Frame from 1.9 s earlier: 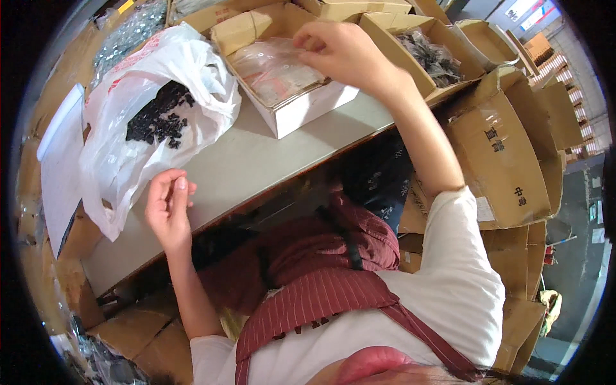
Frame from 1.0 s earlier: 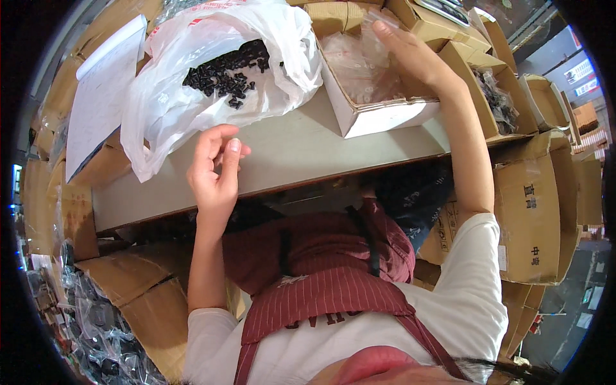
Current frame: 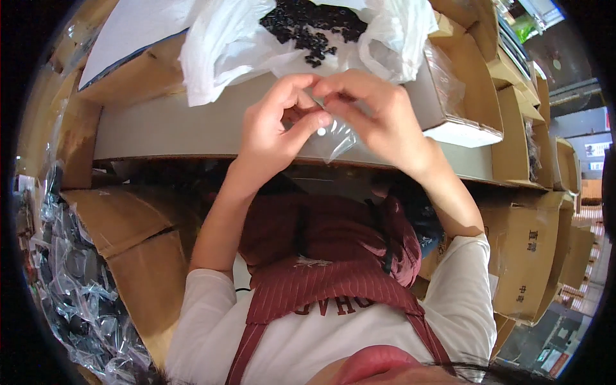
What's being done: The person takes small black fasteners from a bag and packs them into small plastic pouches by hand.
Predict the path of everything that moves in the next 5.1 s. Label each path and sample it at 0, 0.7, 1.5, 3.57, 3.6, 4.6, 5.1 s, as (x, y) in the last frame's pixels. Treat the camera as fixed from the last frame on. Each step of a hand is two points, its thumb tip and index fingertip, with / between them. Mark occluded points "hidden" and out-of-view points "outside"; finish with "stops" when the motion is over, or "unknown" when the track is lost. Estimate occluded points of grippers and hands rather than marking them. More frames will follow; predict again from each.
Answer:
small clear zip pouch: (334, 133) (320, 125) (307, 105) stops
pinch of small black fasteners: hidden (341, 70) (338, 67) (314, 90) (312, 94) (313, 101) (313, 104)
left hand: (333, 121)/(325, 87) (317, 106)/(315, 110) (332, 111)/(304, 109) (329, 110)/(307, 102) (328, 110)/(307, 101) unknown
right hand: (335, 104)/(323, 92) (349, 70)/(336, 63) (332, 66)/(334, 60) (329, 86)/(319, 73) (329, 92)/(317, 80) (325, 79)/(323, 71) (317, 62)/(313, 54)

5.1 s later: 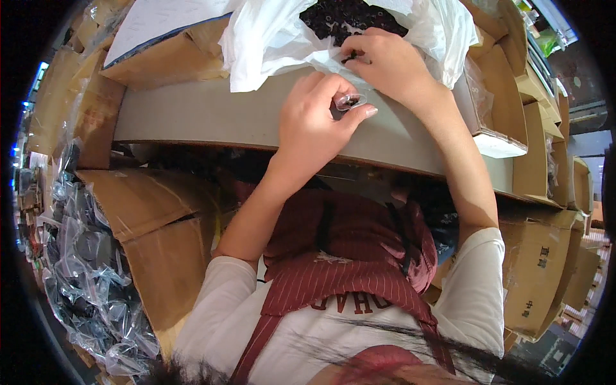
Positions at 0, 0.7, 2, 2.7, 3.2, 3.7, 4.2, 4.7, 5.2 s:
small clear zip pouch: (347, 103) (339, 104) (355, 130) hidden hidden hidden hidden hidden hidden
small clear zip pouch: hidden hidden hidden hidden (476, 74) (470, 69) (367, 89) (356, 101) (346, 103)
small clear zip pouch: hidden hidden hidden hidden hidden (483, 75) (405, 101) (400, 95) (370, 114)
pinch of small black fasteners: (351, 101) (341, 103) (356, 136) hidden hidden hidden hidden hidden hidden
left hand: (368, 109)/(348, 98) (365, 109)/(346, 96) (337, 113)/(336, 111) (334, 86)/(338, 79) (348, 94)/(353, 92) (363, 103)/(357, 84) (363, 112)/(362, 99) (354, 101)/(347, 95) (345, 111)/(342, 109)
right hand: (355, 60)/(351, 52) (363, 97)/(357, 84) (375, 129)/(378, 124) (512, 99)/(510, 81) (486, 69)/(483, 71) (505, 78)/(478, 68) (442, 90)/(410, 86) (421, 134)/(428, 59) (377, 108)/(379, 67)

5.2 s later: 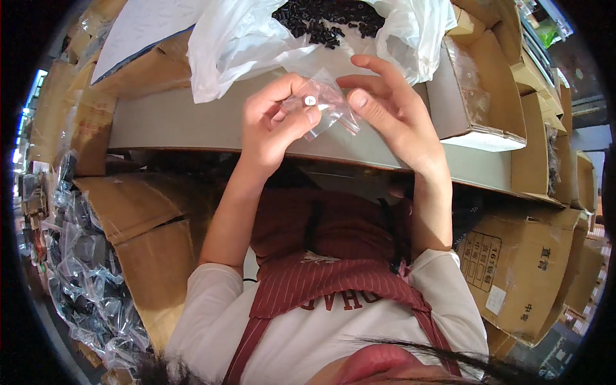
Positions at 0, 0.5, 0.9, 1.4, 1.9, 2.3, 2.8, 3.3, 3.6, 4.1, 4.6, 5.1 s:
small clear zip pouch: (319, 102) (317, 105) (316, 107) (309, 105) (294, 98) (313, 96) (318, 92) (334, 115) (329, 116) (337, 120) (337, 102) (334, 102)
small clear zip pouch: (345, 112) (363, 108) (362, 117) (363, 116) (393, 114) (507, 93) hidden hidden hidden hidden hidden hidden
pinch of small black fasteners: hidden hidden hidden hidden hidden hidden hidden hidden (344, 58) (348, 67) (348, 72) (345, 75)
left hand: (317, 111)/(315, 108) (311, 119)/(314, 111) (305, 106)/(296, 104) (300, 94)/(284, 102) (273, 81)/(264, 90) (300, 76)/(293, 77) (305, 76)/(315, 67) (327, 95)/(337, 87) (332, 104)/(321, 111) (340, 112)/(328, 112) (341, 109)/(331, 97) (339, 110)/(329, 100)
right hand: (348, 106)/(356, 62) (364, 100)/(361, 72) (365, 114)/(372, 74) (362, 117)/(369, 79) (390, 113)/(399, 73) (514, 104)/(535, 96) (474, 107)/(481, 96) (354, 52)/(325, 25) (362, 57)/(334, 37) (362, 70)/(356, 55) (357, 77)/(355, 63) (353, 80)/(351, 68)

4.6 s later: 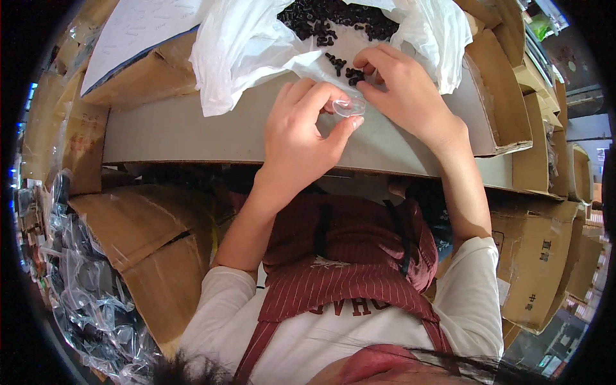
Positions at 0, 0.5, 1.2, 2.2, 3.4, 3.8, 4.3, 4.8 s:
pinch of small black fasteners: (355, 76) (353, 80) (368, 92) (341, 107) (343, 106) (342, 106) (343, 106) (360, 121)
right hand: (365, 81)/(362, 66) (360, 85)/(358, 72) (373, 98)/(364, 82) (361, 78)/(356, 58) (359, 80)/(359, 56) (336, 62)/(345, 54) (364, 81)/(362, 72) (377, 112)/(372, 102)

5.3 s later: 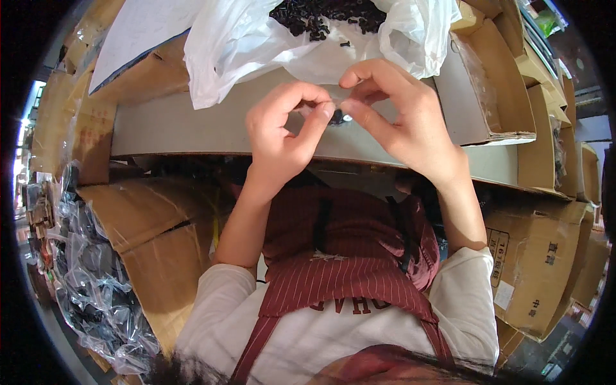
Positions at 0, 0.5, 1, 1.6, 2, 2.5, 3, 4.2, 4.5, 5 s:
small clear zip pouch: (336, 110) (341, 128) (549, 121) hidden hidden hidden hidden hidden hidden hidden
small clear zip pouch: hidden hidden hidden hidden (491, 79) (342, 107) (330, 99) (327, 109) (325, 94) (328, 94)
pinch of small black fasteners: (336, 117) (341, 132) (548, 122) hidden hidden hidden hidden hidden hidden hidden
pinch of small black fasteners: hidden hidden hidden hidden hidden hidden hidden (350, 56) (336, 69) hidden
left hand: (328, 106)/(325, 102) (330, 116)/(324, 117) (291, 88)/(297, 82) (317, 89)/(321, 85) (328, 96)/(329, 90) (325, 91)/(330, 77) (312, 80)/(326, 70) (336, 101)/(323, 101) (347, 101)/(325, 89) (346, 104)/(328, 89)
right hand: (352, 103)/(354, 87) (353, 123)/(354, 113) (580, 164)/(566, 131) (483, 84)/(480, 64) (509, 77)/(504, 72) (349, 54)/(335, 43) (341, 17)/(343, 14) (354, 54)/(354, 49) (355, 69)/(348, 58) (351, 48)/(359, 40)

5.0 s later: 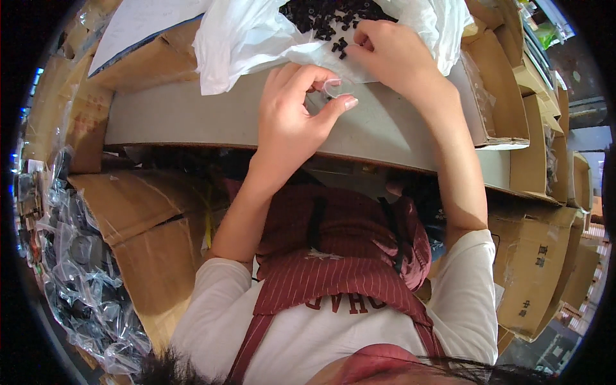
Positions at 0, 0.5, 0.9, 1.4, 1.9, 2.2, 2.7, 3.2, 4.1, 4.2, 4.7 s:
small clear zip pouch: (333, 90) (334, 88) (333, 87) (333, 87) (334, 89) (335, 89) (333, 91) (334, 90) (327, 113) (323, 115) (310, 92)
left hand: (349, 101)/(334, 86) (347, 95)/(334, 82) (348, 96)/(335, 81) (348, 95)/(333, 81) (348, 98)/(333, 82) (349, 97)/(336, 83) (346, 97)/(333, 86) (349, 97)/(338, 80) (312, 95)/(314, 92) (305, 97)/(307, 94) (278, 69)/(282, 66)
right hand: (357, 48)/(364, 40) (351, 57)/(354, 48) (347, 71)/(350, 54) (339, 46)/(343, 36) (351, 73)/(344, 59) (370, 37)/(368, 32) (338, 37)/(339, 32) (367, 71)/(357, 55) (341, 107)/(343, 93) (338, 113)/(337, 96) (340, 97)/(350, 90)

